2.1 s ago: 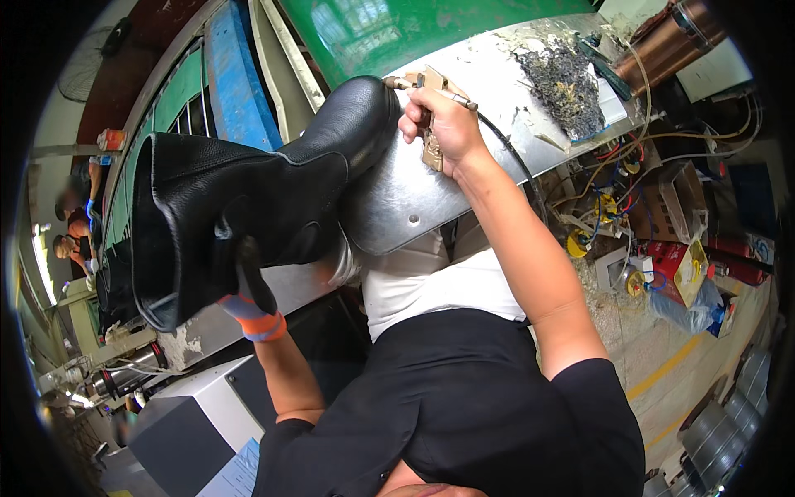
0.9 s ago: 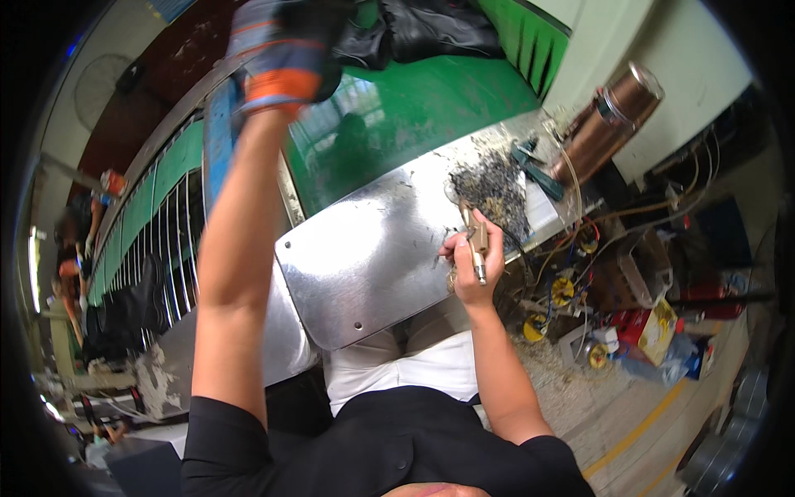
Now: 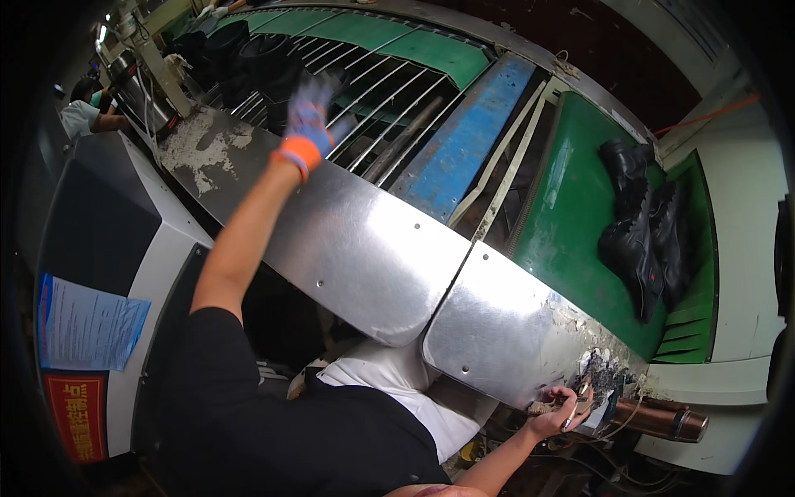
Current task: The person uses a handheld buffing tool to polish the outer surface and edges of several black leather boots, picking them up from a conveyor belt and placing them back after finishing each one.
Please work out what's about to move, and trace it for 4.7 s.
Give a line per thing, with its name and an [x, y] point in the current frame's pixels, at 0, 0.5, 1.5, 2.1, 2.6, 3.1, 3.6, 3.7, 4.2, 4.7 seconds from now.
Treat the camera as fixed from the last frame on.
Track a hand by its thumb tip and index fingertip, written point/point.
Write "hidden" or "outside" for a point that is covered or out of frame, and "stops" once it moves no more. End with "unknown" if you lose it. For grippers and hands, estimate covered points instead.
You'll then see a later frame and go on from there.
black leather boot: [276, 77] [298, 90] [402, 303] [502, 382] [526, 376] [525, 348] [514, 328] [507, 325] [496, 323] [506, 326]
brass handheld tool with hose: [574, 404] [573, 406] [570, 402] [567, 399] [531, 400] [542, 307] [484, 347] [483, 349] [513, 332] [501, 345]
left hand: [353, 120]/[330, 75] [291, 64]/[275, 62] [304, 313]/[333, 238] [383, 235]/[392, 149] [495, 219]/[512, 148] [524, 222]/[539, 160] [504, 168]/[515, 138] [495, 157]/[505, 132] [459, 138]/[471, 125] [468, 140]/[477, 126]
right hand: [575, 397]/[589, 387] [576, 396]/[593, 388] [568, 395]/[583, 385] [566, 393]/[581, 384] [526, 395]/[540, 377] [517, 295]/[550, 266] [468, 338]/[487, 320] [468, 344]/[486, 325] [493, 322]/[533, 300] [486, 343]/[506, 313]

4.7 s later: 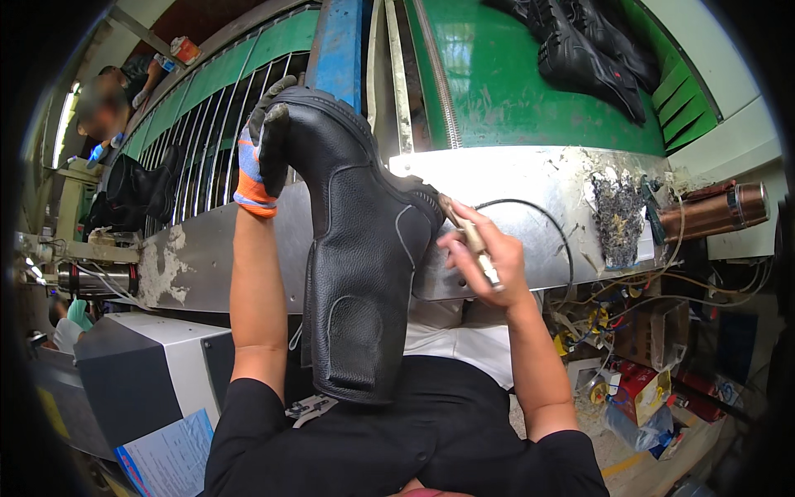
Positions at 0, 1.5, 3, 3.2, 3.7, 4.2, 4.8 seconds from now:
black leather boot: [358, 236] [301, 209] [352, 186] [360, 176] [345, 196] [367, 220] [378, 20]
brass handheld tool with hose: [472, 240] [445, 243] [534, 317] [532, 303] [549, 230] [531, 232] [584, 243]
left hand: [274, 102]/[294, 80] [253, 235]/[270, 225] [475, 264]/[521, 288] [492, 235]/[541, 270] [294, 234]/[298, 206] [350, 252]/[357, 220] outside
right hand: [456, 248]/[452, 206] [431, 234]/[422, 209] [517, 315]/[522, 283] [516, 298]/[527, 268] [535, 220]/[533, 201] [519, 224]/[516, 201] [577, 238]/[584, 216]

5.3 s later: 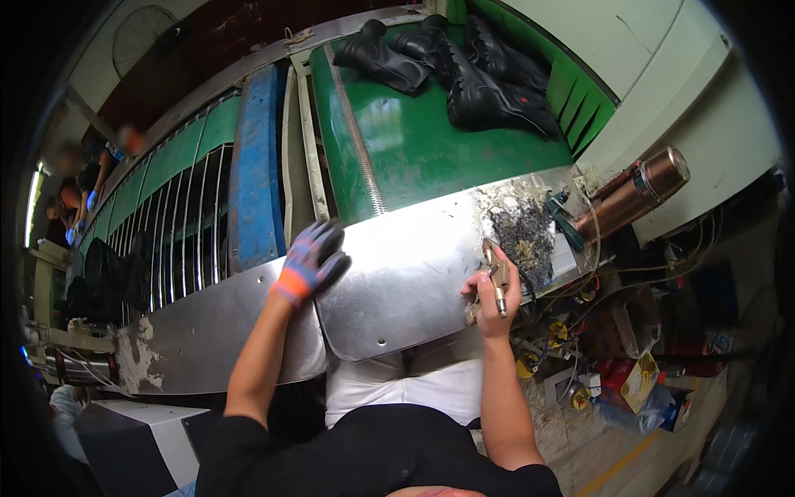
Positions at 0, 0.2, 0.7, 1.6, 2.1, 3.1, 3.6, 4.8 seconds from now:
black leather boot: [118, 273] [118, 273] [113, 277] [132, 320] [197, 374] [209, 397] [207, 345] [267, 335]
brass handheld tool with hose: [496, 276] [492, 274] [516, 272] [512, 273] [502, 274] [522, 281] [331, 320] [359, 310]
left hand: [341, 260]/[335, 227] [289, 325]/[279, 292] [95, 259]/[76, 288] [129, 367]/[125, 345] [215, 417]/[187, 351] [216, 298]/[183, 245] [210, 248]/[209, 191] [169, 260]/[194, 244]
right hand: [485, 276]/[493, 250] [480, 274]/[491, 247] [501, 270]/[515, 243] [496, 269]/[506, 243] [488, 273]/[500, 242] [518, 262]/[513, 260] [316, 329]/[300, 283] [347, 316]/[340, 292]

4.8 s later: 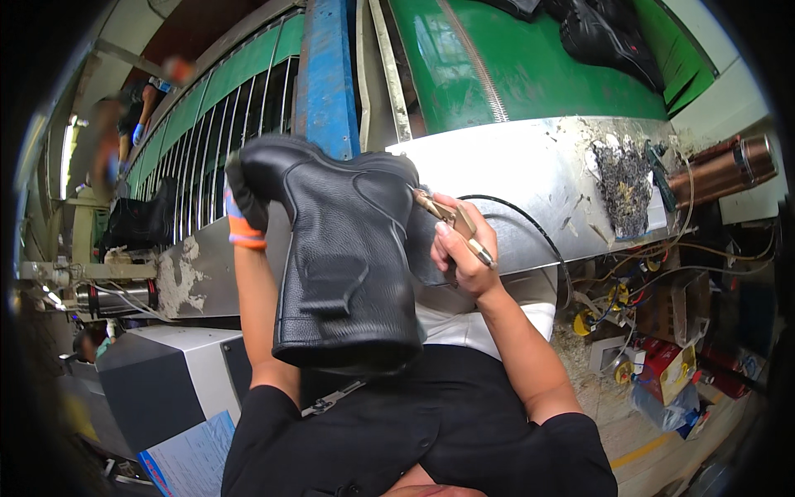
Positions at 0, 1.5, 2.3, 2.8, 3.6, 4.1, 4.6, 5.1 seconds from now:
black leather boot: [342, 242] [351, 178] [345, 139] [319, 227] [321, 222] [330, 215] outside [524, 5]
brass handheld tool with hose: [455, 224] [497, 314] [543, 279] [552, 232] [502, 281] [577, 237] [592, 210] [587, 204]
left hand: [227, 162]/[258, 146] [416, 273]/[468, 291] [267, 163]/[274, 147] [277, 231]/[278, 209] [274, 236]/[275, 211] [237, 234]/[237, 201] outside [461, 207]/[467, 179]
right hand: [442, 228]/[433, 201] [482, 319]/[478, 289] [527, 273]/[519, 247] [540, 224]/[528, 239] [488, 277]/[505, 242] [564, 238]/[573, 211] [581, 208]/[592, 183] [567, 205]/[589, 179]

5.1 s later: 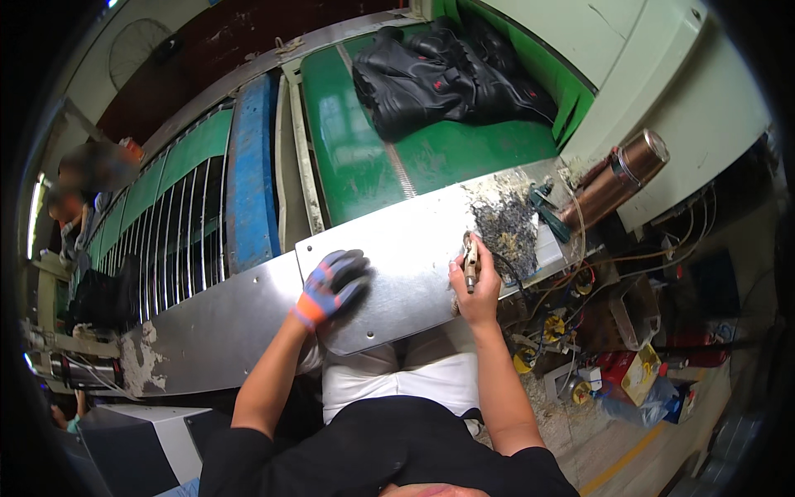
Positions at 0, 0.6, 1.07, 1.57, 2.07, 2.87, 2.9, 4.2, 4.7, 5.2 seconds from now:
brass handheld tool with hose: [472, 261] [449, 237] [440, 244] stops
copper thermos flask: [611, 184] [611, 184] [611, 184] [617, 167] [615, 232] [369, 323] [364, 327] hidden hidden [134, 431]
copper thermos lid cup: [645, 153] [645, 153] [645, 153] [643, 138] [664, 187] [223, 267] [231, 266] [266, 296] stops
left hand: [361, 287]/[363, 262] [327, 315]/[323, 294] [321, 316]/[316, 295] [310, 314]/[310, 297] [328, 310]/[318, 277] [199, 261]/[226, 237] [208, 261]/[234, 245] [255, 277]/[271, 265] [254, 279]/[272, 273] [249, 279]/[267, 270]
right hand: [452, 266]/[471, 237] [448, 250]/[449, 225] [592, 202]/[634, 207] [588, 180]/[623, 175] [564, 281]/[607, 219] [376, 357]/[383, 283] [371, 353]/[381, 274] unknown

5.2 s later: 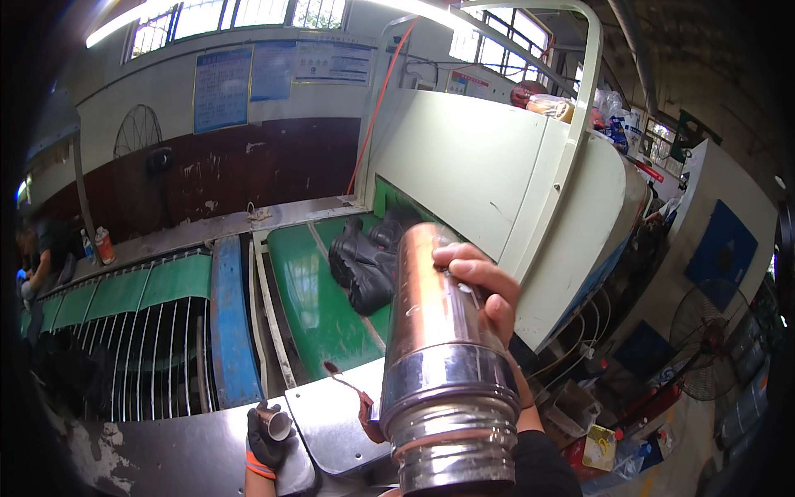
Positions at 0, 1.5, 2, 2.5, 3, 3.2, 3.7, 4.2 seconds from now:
copper thermos flask: [447, 348] [495, 381] [553, 323] [520, 321] [522, 327] [522, 327] [522, 327] hidden
copper thermos lid cup: [276, 424] [522, 352] [577, 291] [535, 293] [541, 295] [541, 295] [541, 295] hidden
left hand: [251, 410]/[267, 406] [314, 424]/[303, 399] [306, 432]/[298, 411] [302, 431]/[294, 412] [320, 446]/[312, 425] [323, 428]/[314, 408] [346, 426]/[348, 406] [154, 326]/[130, 311]
right hand: [428, 323]/[471, 280] [460, 415]/[489, 371] [535, 330]/[562, 317] [500, 332]/[528, 321] [502, 444]/[510, 435] [444, 447]/[448, 431] [350, 421]/[332, 417] [355, 414]/[352, 393]

